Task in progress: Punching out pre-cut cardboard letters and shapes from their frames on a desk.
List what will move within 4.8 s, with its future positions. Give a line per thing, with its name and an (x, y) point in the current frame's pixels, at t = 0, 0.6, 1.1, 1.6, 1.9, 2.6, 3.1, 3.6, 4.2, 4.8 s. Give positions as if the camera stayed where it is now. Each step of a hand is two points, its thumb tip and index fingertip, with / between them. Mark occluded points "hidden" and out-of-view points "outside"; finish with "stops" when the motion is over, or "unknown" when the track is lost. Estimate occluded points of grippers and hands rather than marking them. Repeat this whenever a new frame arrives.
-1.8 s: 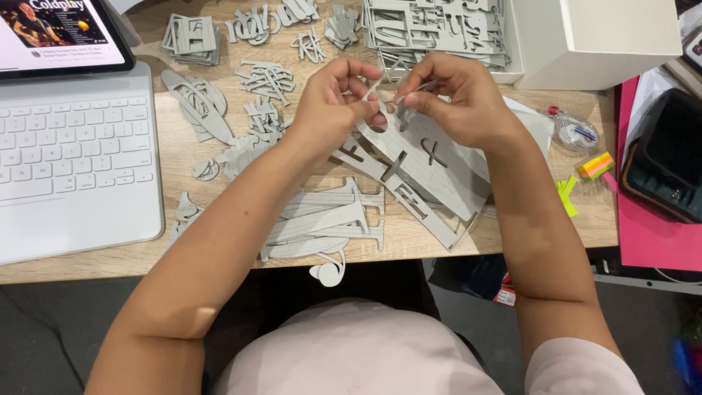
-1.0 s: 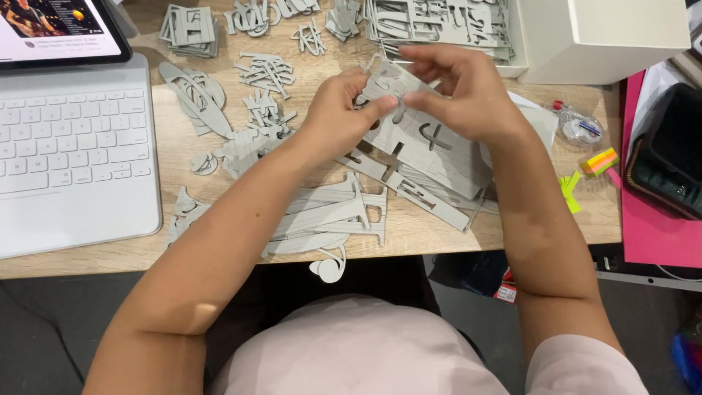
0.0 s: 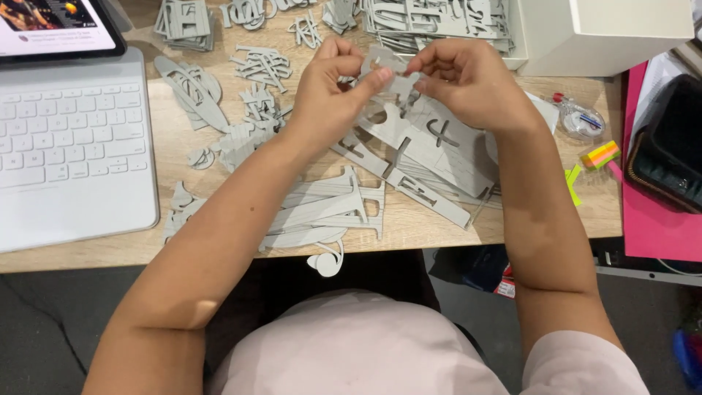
grey pre-cut cardboard sheet: (428, 143) (459, 125) (460, 119) (465, 116) (461, 122) (450, 82) (430, 81) (435, 86) (440, 91) (411, 89)
ornate cardboard plaque cutout: (382, 71) (244, 86) (268, 154) (267, 148) (263, 142) (257, 142) stops
small cardboard letter: hidden hidden hidden hidden hidden hidden hidden (447, 60) (322, 10) outside
left hand: (389, 70)/(365, 92) (226, 97)/(228, 55) (267, 191)/(261, 122) (274, 186)/(266, 120) (258, 173)/(257, 108) (453, 77)/(442, 62) (443, 83)/(430, 56) (447, 84)/(447, 78) (436, 92)/(426, 101) (436, 108)/(431, 102)
right hand: (414, 84)/(408, 77) (453, 69)/(442, 50) (457, 66)/(446, 45) (460, 65)/(449, 44) (455, 67)/(447, 49) (493, 10)/outside (442, 50)/(448, 26) (462, 45)/(468, 45) outside outside

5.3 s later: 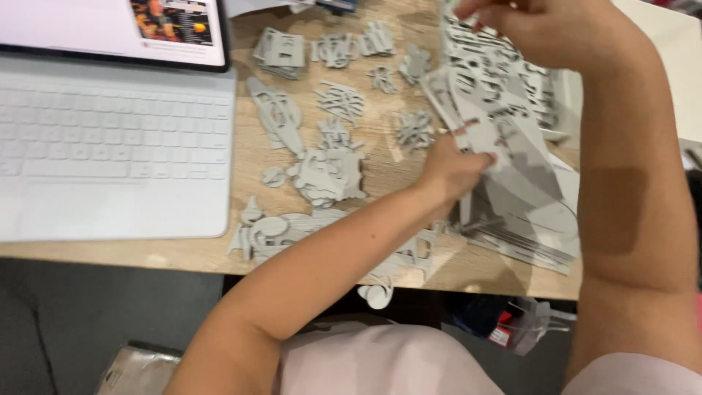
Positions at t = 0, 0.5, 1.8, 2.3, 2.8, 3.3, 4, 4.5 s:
grey pre-cut cardboard sheet: (491, 137) (477, 98) (524, 181) (525, 189) (525, 143) (505, 128) (515, 128) (523, 168)
small cardboard letter: hidden hidden (491, 95) (417, 49) hidden hidden hidden hidden
left hand: (497, 161)/(491, 133) (485, 123)/(442, 110) (515, 211)/(526, 197) (515, 215)/(506, 170) (512, 188)/(502, 174) (502, 160)/(495, 136) (494, 144)/(491, 141) (517, 187)/(513, 169)

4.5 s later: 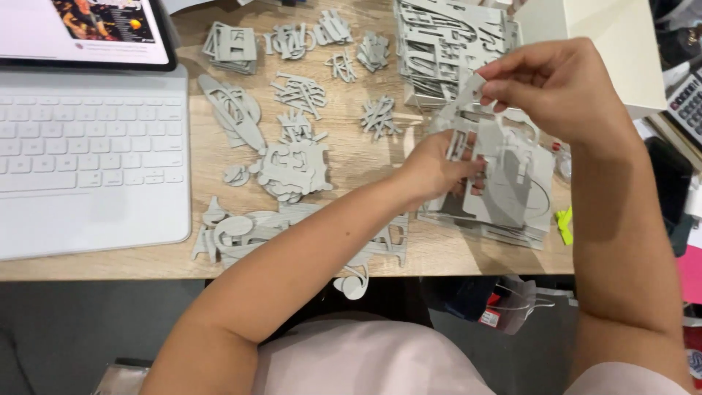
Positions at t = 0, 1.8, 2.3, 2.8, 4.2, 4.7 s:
grey pre-cut cardboard sheet: (488, 148) (483, 162) (483, 163) (483, 163) (474, 168) (475, 168)
small cardboard letter F: (469, 86) (355, 13) (380, 26) (382, 26) (349, 26) hidden
right hand: (483, 87)/(479, 79) (366, 1)/(373, 4) (388, 1)/(383, 6) (389, 3)/(371, 24) (347, 3)/(351, 20) (386, 84)/(377, 39)

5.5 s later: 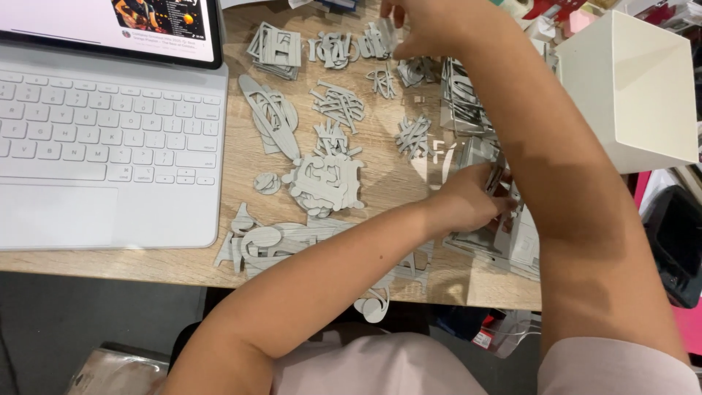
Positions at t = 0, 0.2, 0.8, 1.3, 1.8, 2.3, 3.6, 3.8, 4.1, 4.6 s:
grey pre-cut cardboard sheet: (510, 200) (511, 198) (516, 192) (515, 182) (516, 113) (488, 84) (483, 73) (481, 76) (482, 75) (478, 83)
left hand: (516, 201)/(512, 186) (517, 201)/(511, 185) (513, 202)/(511, 183) (517, 202)/(514, 183) (498, 143)/(501, 125) (471, 113)/(467, 90) (485, 133)/(479, 104) (490, 134)/(482, 103) (494, 137)/(486, 107) (492, 132)/(482, 114)
right hand: (393, 60)/(388, 22) (427, 53)/(411, 27) (449, 24)/(422, 36) (463, 25)/(423, 16) (582, 112)/(588, 106) (522, 161)/(533, 128) (503, 141)/(515, 125) (497, 139)/(511, 119) (495, 139)/(508, 122) (497, 139)/(505, 128)

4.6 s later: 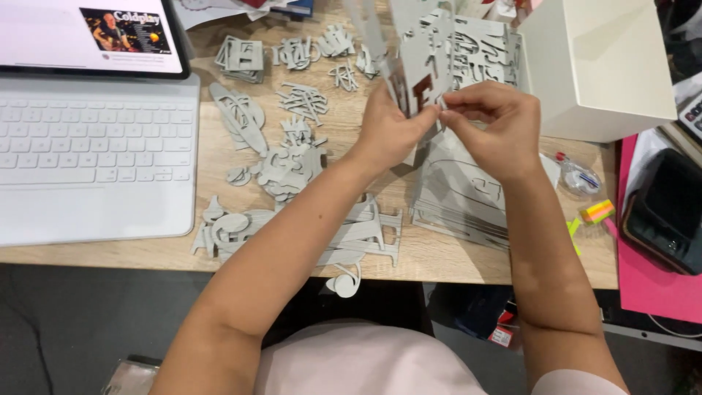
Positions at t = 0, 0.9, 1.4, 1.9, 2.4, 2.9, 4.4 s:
grey pre-cut cardboard sheet: (415, 60) (408, 59) (395, 54) (397, 54) (400, 57) (407, 61) (446, 95)
small cardboard block letter: hidden hidden hidden hidden (441, 110) (447, 115) (437, 60)
square cardboard tile with letter cutout: hidden (453, 103) (445, 97) (443, 96) hidden hidden (464, 145)
left hand: (439, 106)/(429, 90) (442, 104)/(417, 87) (434, 96)/(427, 77) (432, 96)/(420, 76) (430, 93)/(418, 89) (422, 111)/(411, 111) (439, 130)/(447, 110)
right hand: (439, 110)/(445, 99) (502, 71)/(496, 63) (458, 99)/(463, 77) (447, 98)/(458, 88) (445, 109)/(451, 111) (448, 124)/(452, 122) (448, 48)/(441, 40)

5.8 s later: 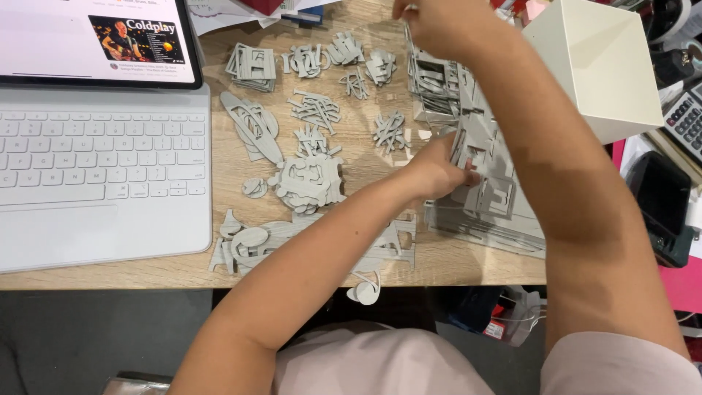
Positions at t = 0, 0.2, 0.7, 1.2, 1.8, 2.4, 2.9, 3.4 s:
grey pre-cut cardboard sheet: (483, 148) (483, 122) (452, 77) (411, 61) (427, 48) (451, 72) (465, 67) (492, 75)
square cardboard tile with letter cutout: (497, 194) (494, 177) (484, 130) (488, 107) (498, 57) (249, 64) (254, 62) (254, 62)
left hand: (484, 179)/(461, 134) (476, 160)/(474, 140) (447, 112)/(438, 99) (434, 99)/(428, 85) (451, 109)/(438, 90) (472, 123)/(458, 117) (476, 133)/(460, 120) (460, 113)/(456, 76)
right hand: (406, 16)/(395, 24) (470, 19)/(460, 20) (491, 132)/(493, 110) (490, 94)/(488, 92) (519, 61)/(536, 49) (275, 61)/(282, 70) (558, 52)/(562, 18) (540, 85)/(549, 66)

